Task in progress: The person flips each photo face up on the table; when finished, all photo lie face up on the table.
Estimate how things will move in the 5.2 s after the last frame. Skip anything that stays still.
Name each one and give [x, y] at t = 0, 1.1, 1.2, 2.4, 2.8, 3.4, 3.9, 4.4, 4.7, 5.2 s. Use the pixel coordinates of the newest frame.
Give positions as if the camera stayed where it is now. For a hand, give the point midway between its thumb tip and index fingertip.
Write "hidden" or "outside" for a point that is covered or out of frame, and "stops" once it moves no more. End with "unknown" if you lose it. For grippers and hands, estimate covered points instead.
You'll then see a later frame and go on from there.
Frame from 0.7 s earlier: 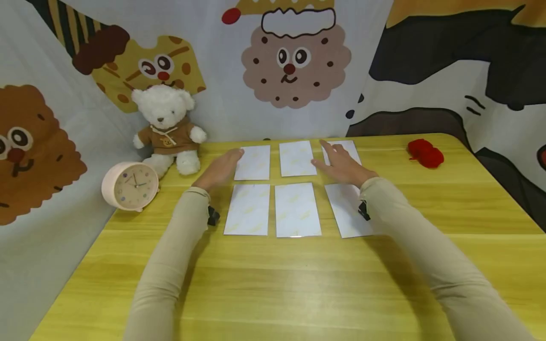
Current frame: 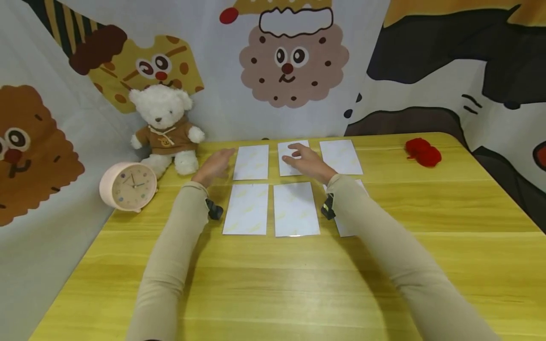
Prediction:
sunflower photo: [251, 162] [250, 161] [249, 159] [251, 157] [255, 145] [252, 153] [253, 161] stops
left hand: [234, 148] [233, 149] [232, 149] [253, 137] [250, 147] [240, 155] [242, 163] [241, 164] [243, 161] [276, 155]
right hand: [286, 151] [259, 154] [256, 153] [253, 134] [268, 139] [266, 155] [266, 172] [264, 174] [265, 159] [304, 154]

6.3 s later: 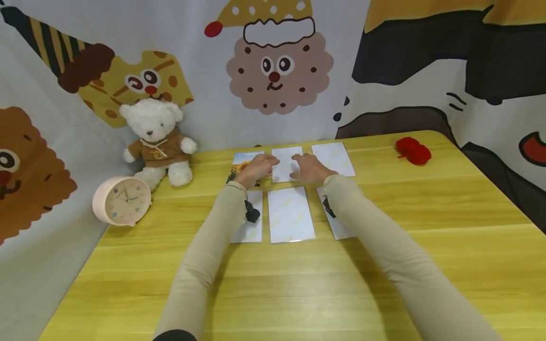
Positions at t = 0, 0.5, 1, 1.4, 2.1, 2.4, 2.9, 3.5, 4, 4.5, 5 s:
green leafy plant photo: [287, 164] [285, 160] [284, 156] [281, 158] [277, 152] [280, 152] [285, 159] [283, 164] stops
left hand: [279, 159] [270, 153] [277, 152] [279, 144] [282, 147] [276, 153] [271, 160] [272, 170] [273, 173] [272, 164] [309, 152]
right hand: [292, 165] [283, 158] [280, 155] [281, 147] [291, 141] [294, 145] [296, 158] [296, 162] [296, 164] [296, 154] [334, 155]

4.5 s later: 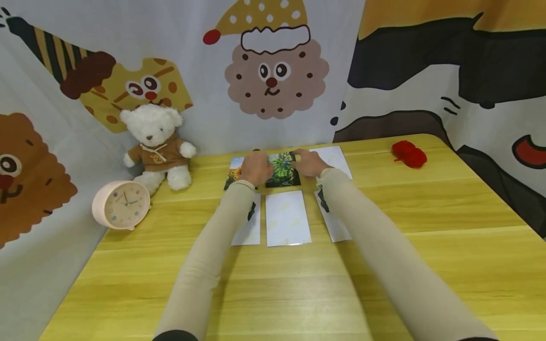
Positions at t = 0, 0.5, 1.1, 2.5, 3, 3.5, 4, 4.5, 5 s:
succulent bowl photo: [330, 163] [330, 163] [325, 163] [313, 146] [315, 148] [318, 157] [319, 163] stops
left hand: [269, 168] [306, 155] [308, 151] [318, 144] [304, 152] [305, 161] [306, 174] [307, 174] [302, 167]
right hand: [294, 157] [331, 158] [325, 159] [326, 133] [330, 143] [332, 157] [332, 164] [331, 167] [331, 162]

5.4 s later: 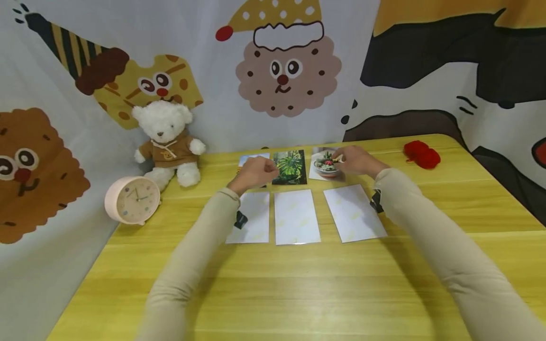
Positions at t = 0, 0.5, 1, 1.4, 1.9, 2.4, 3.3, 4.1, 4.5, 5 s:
fruit tart photo: [248, 218] [248, 218] [248, 218] [249, 217] [247, 213] [247, 210] [240, 208] [241, 216] stops
left hand: [280, 173] [232, 201] [232, 208] [232, 206] [228, 197] [238, 195] [235, 202] [232, 206] stops
right hand: [335, 162] [305, 180] [261, 205] [250, 210] [242, 198] [238, 195] [251, 191] [252, 210] [253, 211] [254, 217]

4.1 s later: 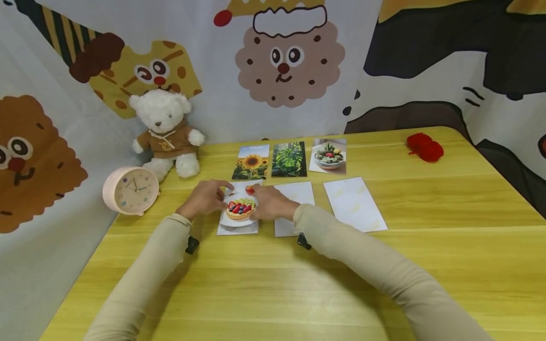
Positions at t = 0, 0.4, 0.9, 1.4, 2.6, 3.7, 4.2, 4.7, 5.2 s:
yellow ginkgo leaf photo: [295, 208] [295, 208] [295, 208] [295, 208] [295, 208] [287, 200] [284, 195] [290, 192] [292, 201]
left hand: [231, 199] [232, 198] [232, 199] [230, 200] [279, 208] [275, 189] [286, 182] [283, 190] [277, 199]
right hand: [251, 202] [252, 204] [253, 210] [253, 207] [297, 206] [278, 191] [287, 177] [299, 178] [305, 196]

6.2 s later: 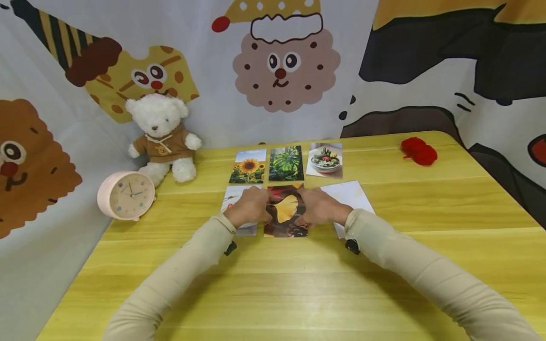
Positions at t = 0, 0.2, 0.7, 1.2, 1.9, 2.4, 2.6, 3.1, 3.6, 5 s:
orange food photo: [352, 208] [352, 208] [352, 208] [352, 209] [346, 210] [340, 208] [341, 209] [341, 207] [342, 204] [318, 201]
left hand: [274, 211] [274, 210] [279, 200] [321, 201] [326, 198] [326, 199] [323, 198] [323, 199] [332, 203] [308, 181]
right hand: [297, 206] [296, 206] [293, 203] [333, 193] [341, 191] [343, 195] [347, 191] [350, 189] [355, 183] [322, 189]

